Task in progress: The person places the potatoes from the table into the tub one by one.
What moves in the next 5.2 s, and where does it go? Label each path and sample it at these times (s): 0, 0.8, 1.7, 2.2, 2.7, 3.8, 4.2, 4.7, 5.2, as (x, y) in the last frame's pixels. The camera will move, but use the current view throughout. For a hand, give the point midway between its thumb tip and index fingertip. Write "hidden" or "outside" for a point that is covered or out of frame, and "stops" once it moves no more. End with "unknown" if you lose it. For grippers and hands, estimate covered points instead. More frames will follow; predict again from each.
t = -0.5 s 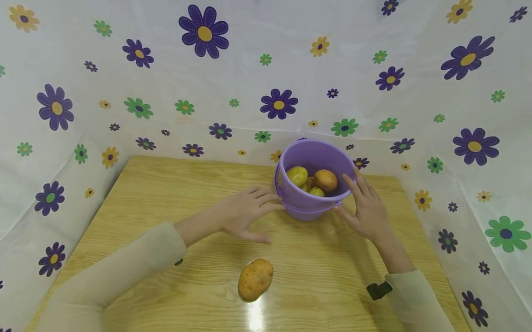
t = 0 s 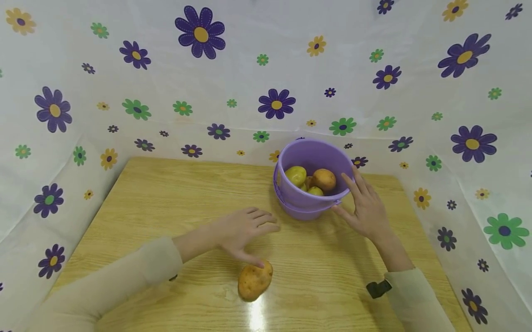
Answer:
large yellow-brown potato: (255, 279) (255, 279) (255, 281) (260, 277) (270, 261) (290, 235) (299, 223) (304, 207) (310, 195)
left hand: (274, 243) (266, 274) (265, 282) (271, 278) (281, 262) (300, 237) (309, 225) (314, 209) (320, 195)

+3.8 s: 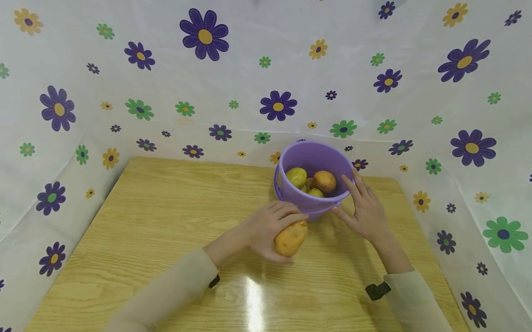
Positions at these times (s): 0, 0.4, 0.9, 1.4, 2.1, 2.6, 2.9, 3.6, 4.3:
large yellow-brown potato: (290, 236) (299, 224) (304, 208) (310, 196) (314, 179) (311, 170) (311, 171) (308, 185) (308, 185)
left hand: (300, 238) (310, 226) (315, 210) (320, 197) (324, 179) (320, 170) (319, 171) (320, 172) (306, 172)

